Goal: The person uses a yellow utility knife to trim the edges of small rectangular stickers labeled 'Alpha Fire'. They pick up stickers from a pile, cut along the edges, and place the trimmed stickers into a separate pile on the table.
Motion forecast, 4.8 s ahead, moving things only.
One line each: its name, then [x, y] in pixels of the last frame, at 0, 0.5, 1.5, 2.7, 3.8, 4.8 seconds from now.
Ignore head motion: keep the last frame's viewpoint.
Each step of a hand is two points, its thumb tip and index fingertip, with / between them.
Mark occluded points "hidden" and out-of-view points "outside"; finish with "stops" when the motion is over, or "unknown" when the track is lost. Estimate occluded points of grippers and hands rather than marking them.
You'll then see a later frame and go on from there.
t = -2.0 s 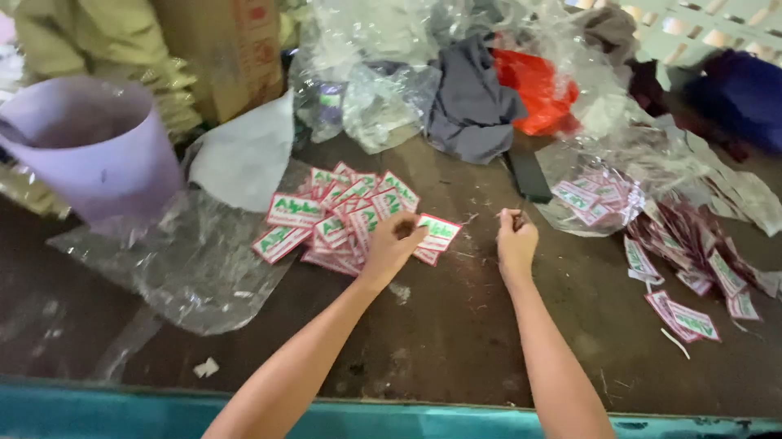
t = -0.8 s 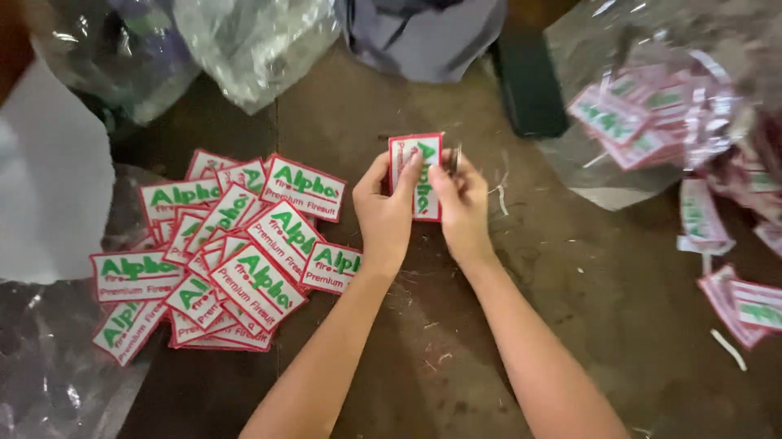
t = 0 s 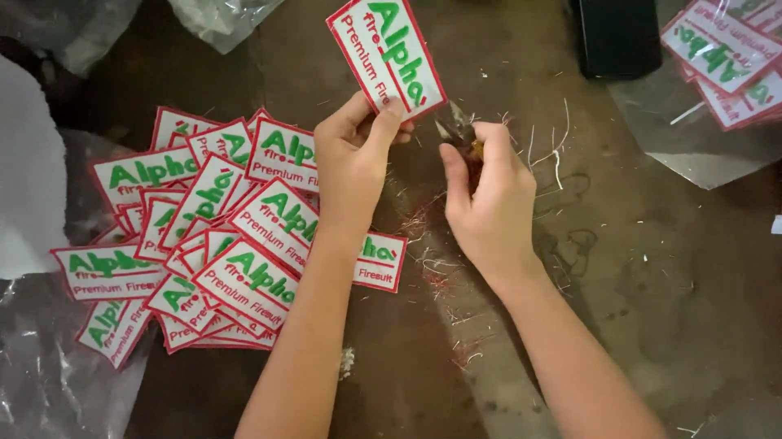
Alpha Fire patch with red border: [386, 59] [401, 55] [397, 51] [400, 55] [396, 57] [407, 67]
yellow thread snips: [466, 139] [460, 137] [461, 132] [448, 134] [461, 135] [475, 129]
left hand: [399, 100]/[407, 97] [416, 106]/[416, 89] [412, 99]/[414, 87] [419, 105]/[417, 91] [413, 99]/[409, 84] [426, 109]/[424, 92]
right hand: [449, 146]/[466, 138] [441, 146]/[461, 139] [447, 143]/[464, 146] [440, 149]/[452, 149] [444, 145]/[463, 144] [462, 135]/[473, 136]

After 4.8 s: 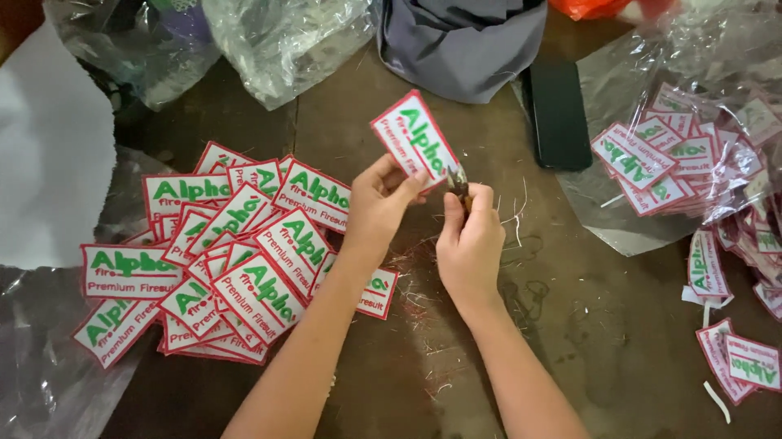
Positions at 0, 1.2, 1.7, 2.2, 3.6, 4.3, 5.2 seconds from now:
Alpha Fire patch with red border: [415, 141] [409, 148] [416, 144] [430, 154] [436, 166] [441, 170] [437, 157]
yellow thread snips: [461, 191] [459, 197] [457, 192] [451, 194] [446, 191] [454, 189] [488, 210]
left hand: [426, 172]/[425, 160] [426, 174]/[416, 157] [426, 174]/[423, 162] [428, 180]/[424, 165] [402, 167]/[414, 165] [407, 171]/[419, 164] [422, 178]/[427, 168]
right hand: [451, 195]/[458, 197] [453, 204]/[456, 206] [450, 202]/[459, 202] [440, 196]/[460, 182] [431, 198]/[454, 199] [442, 197]/[456, 199] [468, 185]/[463, 188]

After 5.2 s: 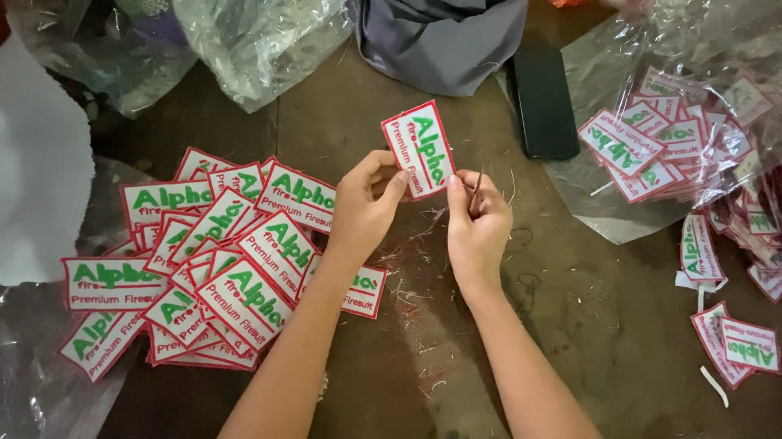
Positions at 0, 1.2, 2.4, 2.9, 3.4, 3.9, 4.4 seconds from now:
Alpha Fire patch with red border: [419, 150] [402, 163] [410, 167] [402, 166] [399, 162] [399, 164] [393, 168]
yellow thread snips: [474, 201] [430, 193] [428, 186] [424, 186] [435, 187] stops
left hand: [406, 172]/[410, 162] [400, 163]/[396, 160] [405, 169]/[404, 168] [404, 170]/[402, 166] [395, 167]/[397, 167] [394, 171]/[393, 169] [397, 169]/[390, 170]
right hand: [452, 177]/[448, 181] [410, 202]/[430, 197] [417, 200]/[429, 195] [421, 200]/[430, 197] [419, 197]/[440, 193] [417, 198]/[437, 195] [423, 196]/[436, 192]

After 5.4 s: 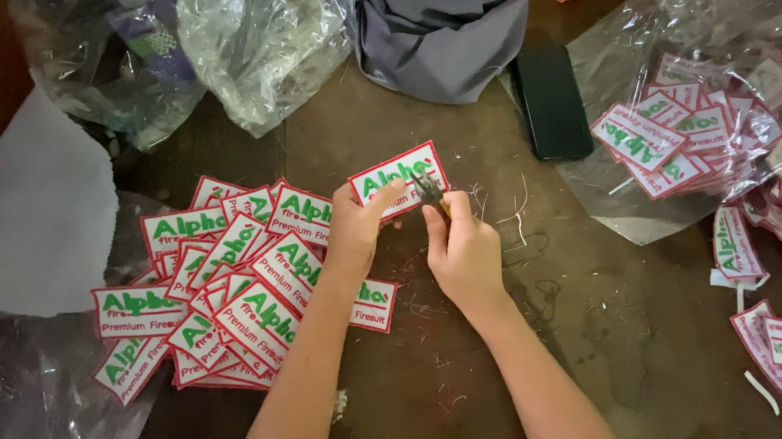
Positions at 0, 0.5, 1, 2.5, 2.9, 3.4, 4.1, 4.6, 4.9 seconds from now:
Alpha Fire patch with red border: [398, 180] [401, 181] [403, 181] [417, 172] [418, 163] [422, 152] [424, 155] stops
left hand: [407, 181]/[396, 182] [407, 182]/[397, 183] [413, 181]/[397, 183] [390, 169]/[392, 162] [391, 173]/[391, 165] [401, 172]/[397, 158] [401, 177]/[400, 162] stops

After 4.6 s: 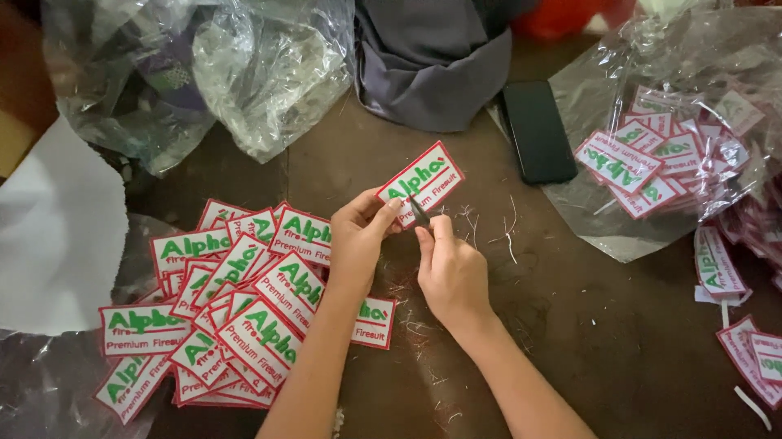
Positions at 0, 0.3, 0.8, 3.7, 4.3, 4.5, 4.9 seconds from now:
yellow thread snips: [423, 219] [422, 221] [423, 217] [426, 271] stops
left hand: [398, 201]/[398, 188] [398, 203]/[398, 190] [396, 200]/[392, 187] [389, 191]/[387, 181] stops
right hand: [418, 232]/[429, 233] [412, 233]/[427, 233] [416, 232]/[427, 233] [673, 292]/[696, 256] [425, 239]/[446, 251] [422, 239]/[450, 251] [426, 228]/[453, 243]

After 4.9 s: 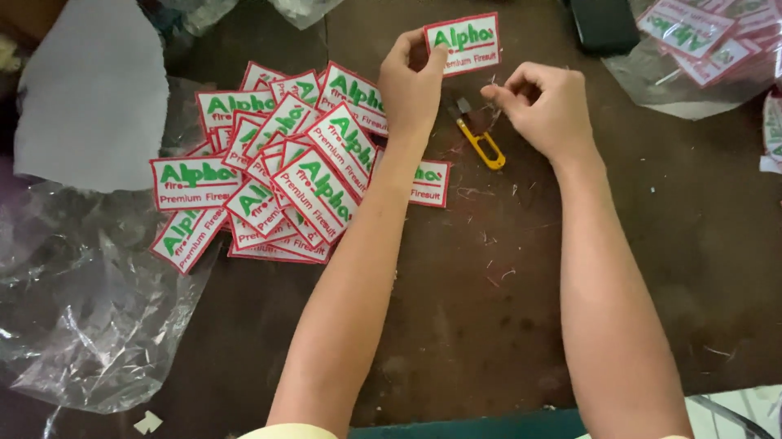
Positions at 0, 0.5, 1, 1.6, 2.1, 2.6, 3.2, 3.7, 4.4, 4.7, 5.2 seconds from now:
yellow thread snips: [479, 135] [479, 135] [479, 135] [479, 135] [479, 135] [479, 135] [479, 135] [479, 135] [479, 135] [479, 135] [471, 115]
left hand: [442, 46]/[442, 42] [441, 48]/[440, 43] [442, 47]/[440, 41] [442, 53]/[436, 41] [442, 47]/[442, 44] [441, 43]/[440, 64] [440, 42]/[441, 36] [441, 44]/[438, 35] [440, 42]/[439, 38] [441, 39]/[442, 37] [440, 41]/[435, 25]
right hand: [481, 90]/[509, 106] [482, 89]/[507, 103] [482, 87]/[507, 102] [493, 93]/[505, 104] [481, 89]/[505, 106] [480, 87]/[506, 103] [467, 132]/[499, 121] [468, 134]/[500, 125] [465, 133]/[500, 131] [466, 135]/[498, 130] [461, 128]/[487, 116]

